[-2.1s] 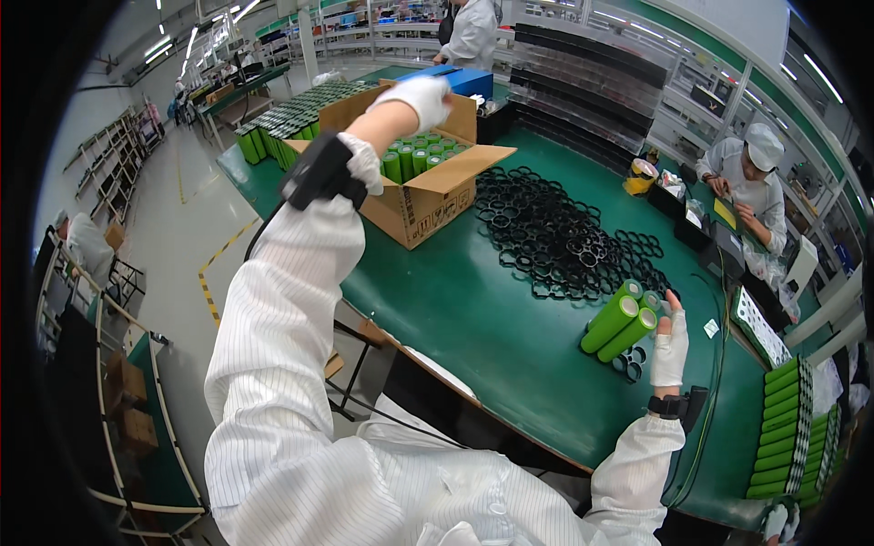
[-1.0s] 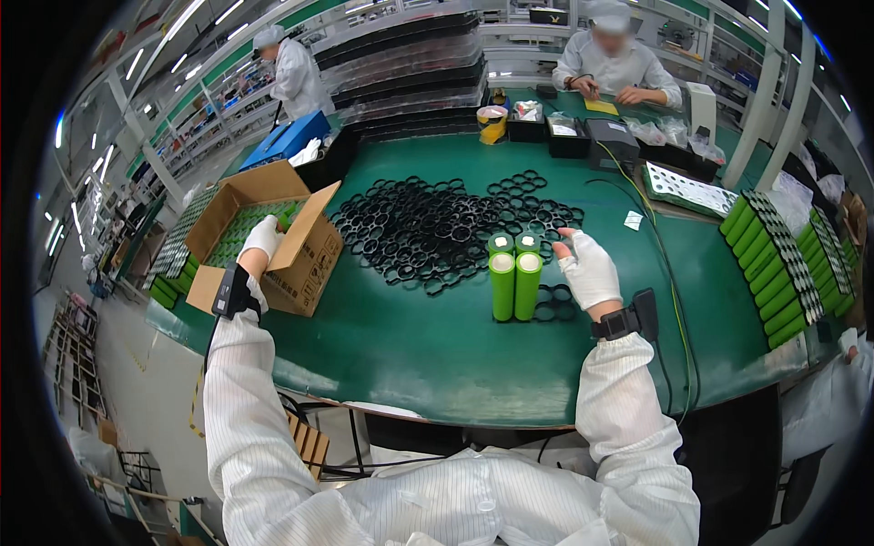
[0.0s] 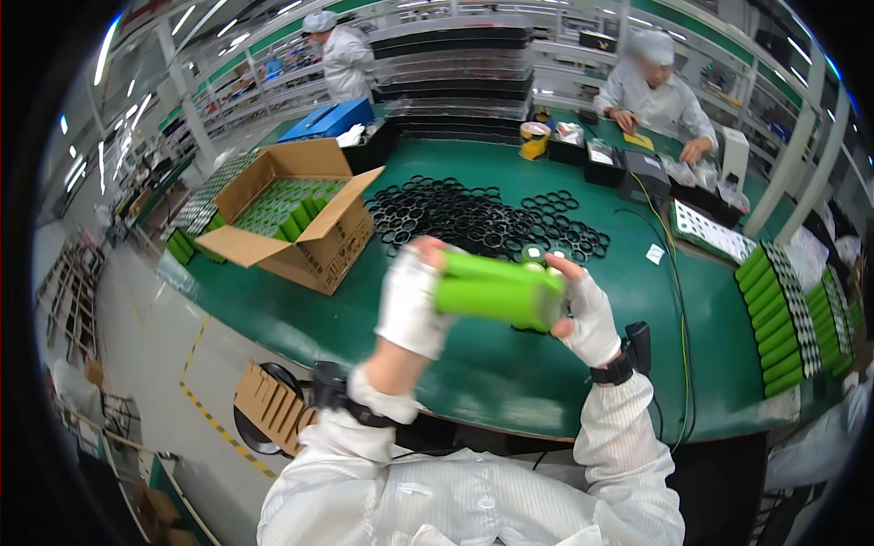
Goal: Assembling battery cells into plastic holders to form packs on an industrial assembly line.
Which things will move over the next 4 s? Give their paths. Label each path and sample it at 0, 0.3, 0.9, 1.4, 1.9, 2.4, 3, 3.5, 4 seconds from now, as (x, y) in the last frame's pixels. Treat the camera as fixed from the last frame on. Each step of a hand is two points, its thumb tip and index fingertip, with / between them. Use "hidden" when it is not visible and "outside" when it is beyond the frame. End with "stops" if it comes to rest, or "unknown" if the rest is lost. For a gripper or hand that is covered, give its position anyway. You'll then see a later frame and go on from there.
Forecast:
green cylindrical battery cell: (498, 269) (568, 294) (591, 284) (579, 280) (575, 270) stops
green cylindrical battery cell: (494, 300) (536, 350) (425, 283) (442, 302) (487, 329) (617, 289) (597, 284) (604, 286) (594, 281)
left hand: (426, 245)/(435, 248) (496, 275)/(505, 268) (436, 263)/(444, 268) (449, 275)/(456, 284) (471, 283)/(479, 294) (490, 286)/(512, 316) (499, 292)/(509, 311) (441, 244)/(444, 242) (329, 206)/(324, 189)
right hand: (547, 308)/(548, 266) (603, 309)/(592, 277) (600, 256)/(617, 258) (569, 282)/(583, 266) (496, 355)/(503, 303) (647, 281)/(635, 276) (590, 289)/(601, 267) (599, 300)/(606, 277) (646, 257)/(634, 246)

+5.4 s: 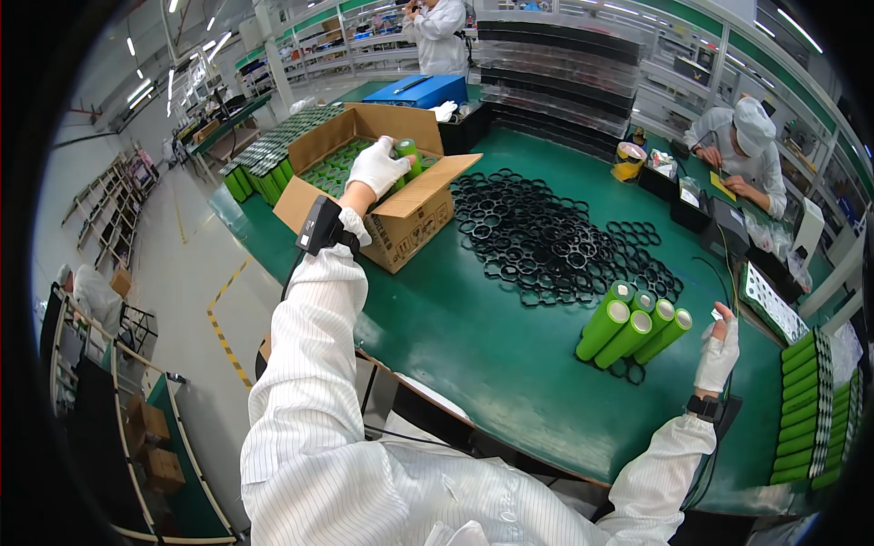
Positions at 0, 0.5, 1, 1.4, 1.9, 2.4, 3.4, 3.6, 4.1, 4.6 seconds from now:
green cylindrical battery cell: (410, 160) (407, 106) (640, 394) (654, 357) (645, 347) stops
green cylindrical battery cell: hidden (400, 170) (611, 423) (606, 364) (593, 359) (606, 382) (665, 354) stops
black plastic eight-ring cell holder: hidden hidden hidden hidden hidden hidden hidden (571, 255) (584, 240) (579, 265)
left hand: (412, 159)/(394, 146) (407, 106)/(384, 75) (608, 405)/(630, 369) (598, 373)/(611, 340) (582, 388)/(584, 358) (593, 407)/(598, 367) (563, 268)/(565, 262) (564, 260)/(566, 255) (567, 246)/(562, 236) (570, 271)/(568, 264)
right hand: (720, 318)/(717, 306) (705, 338)/(707, 318) (599, 400)/(625, 371) (633, 360)/(658, 347) (622, 358)/(652, 350) (582, 409)/(603, 379) (648, 366)/(667, 357) (647, 366)/(665, 357) (671, 369)/(689, 359) (452, 372)/(450, 326)

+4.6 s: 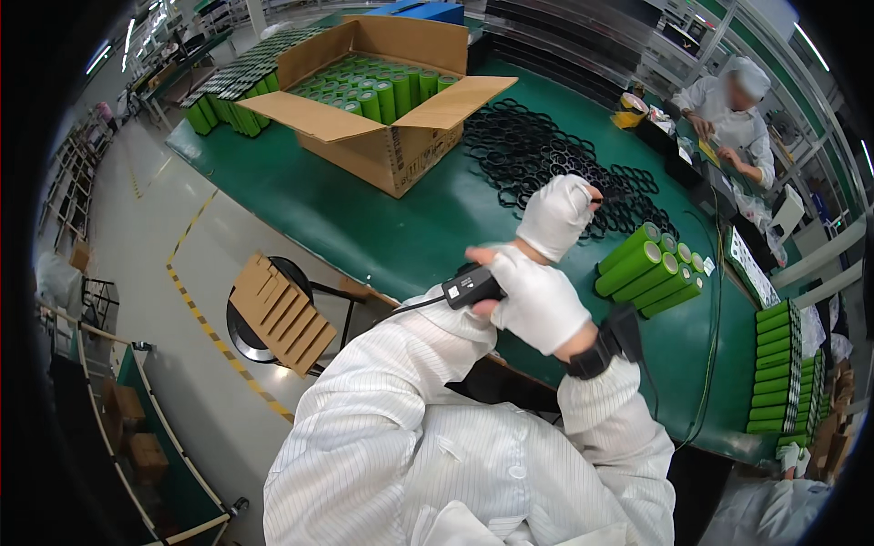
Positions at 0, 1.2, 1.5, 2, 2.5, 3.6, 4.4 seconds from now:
black plastic eight-ring cell holder: (601, 202) (553, 188) (518, 180) (604, 277) (665, 256) stops
left hand: (590, 207)/(591, 200) (550, 196)/(547, 184) (511, 170)/(508, 169) (562, 218)/(565, 218) (639, 242)/(628, 220) (633, 265)/(618, 221) (630, 261)/(625, 220)
right hand: (482, 309)/(484, 256) (543, 245)/(552, 253) (505, 297)/(517, 285) (631, 310)/(631, 293) (700, 269)/(707, 251) (703, 261)/(689, 255) (706, 262)/(688, 258)

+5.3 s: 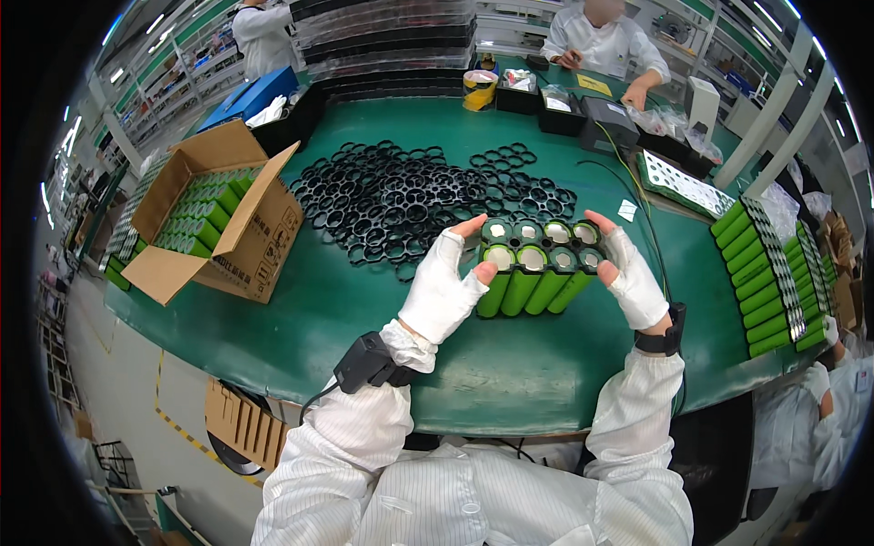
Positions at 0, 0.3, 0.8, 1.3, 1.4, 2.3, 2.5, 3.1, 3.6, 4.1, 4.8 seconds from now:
black plastic eight-ring cell holder: (542, 246) (541, 243) (539, 245) (533, 248) (526, 245) (458, 274) (388, 290) (218, 298) (184, 300) (158, 267) (168, 217)
pack of green cells in black holder: (537, 269) (537, 269) (537, 269) (529, 270) (522, 268) (444, 300) (379, 319) (220, 322) (191, 320) (168, 283) (173, 231)
left hand: (500, 269)/(478, 219) (504, 274)/(479, 221) (480, 255)/(476, 223) (489, 310)/(490, 266) (484, 311)/(484, 269) (415, 352)/(394, 295) (360, 364)/(333, 322) (258, 353)/(208, 354) (236, 329)/(185, 341) (200, 293)/(163, 304) (203, 248)/(184, 251)
right hand: (599, 262)/(590, 213) (591, 268)/(585, 217) (610, 264)/(583, 215) (544, 310)/(540, 277) (536, 308)/(532, 274) (469, 343)/(461, 305) (408, 359)/(399, 323) (260, 351)/(259, 301) (272, 362)/(239, 314) (280, 361)/(247, 325) (276, 370)/(254, 344)

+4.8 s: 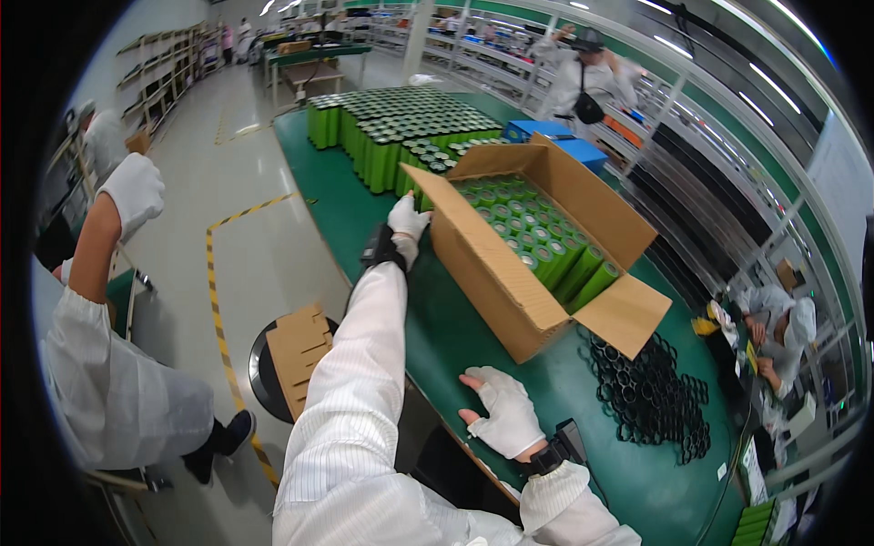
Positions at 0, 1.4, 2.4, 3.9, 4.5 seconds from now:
black plastic eight-ring cell holder: hidden (689, 431) (631, 510) (633, 480) (633, 480)
left hand: (433, 214)/(412, 194) (541, 430)/(548, 417) (557, 440)/(562, 429) (530, 233)/(524, 219) (525, 207)/(520, 204)
right hand: (467, 414)/(469, 378) (677, 426)/(685, 419) (651, 499)/(660, 482) (647, 497)/(659, 484) (641, 500)/(652, 490)

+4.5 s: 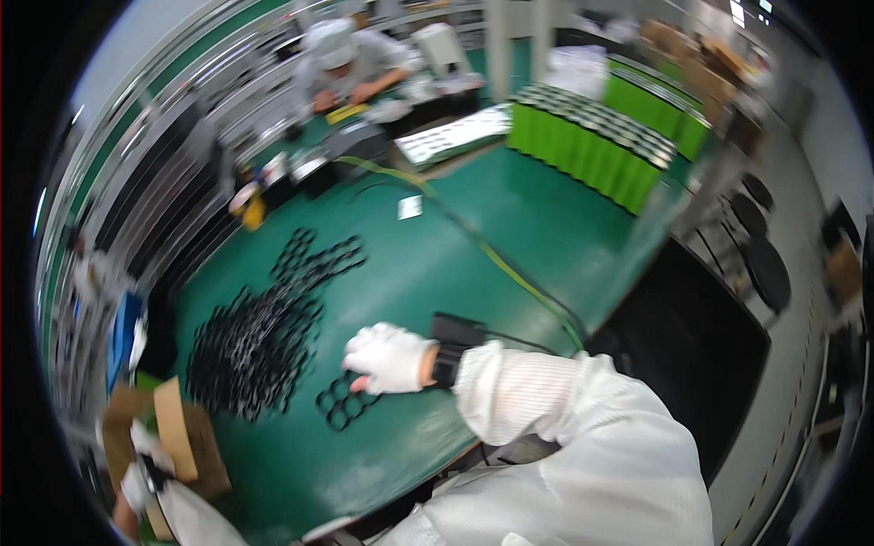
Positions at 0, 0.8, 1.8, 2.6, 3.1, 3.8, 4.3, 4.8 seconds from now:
left hand: (151, 430)/(150, 431) (163, 405)/(155, 405) (161, 404)/(158, 404) (159, 399)/(158, 397) (160, 395)/(157, 393) (162, 398)/(159, 396) (179, 499)/(181, 502) (153, 422)/(157, 432)
right hand: (357, 393)/(352, 370) (366, 343)/(352, 336) (424, 269)/(414, 265) (362, 337)/(352, 330) (364, 333)/(355, 329) (355, 337)/(349, 329) (357, 365)/(345, 358) (351, 379)/(350, 365)

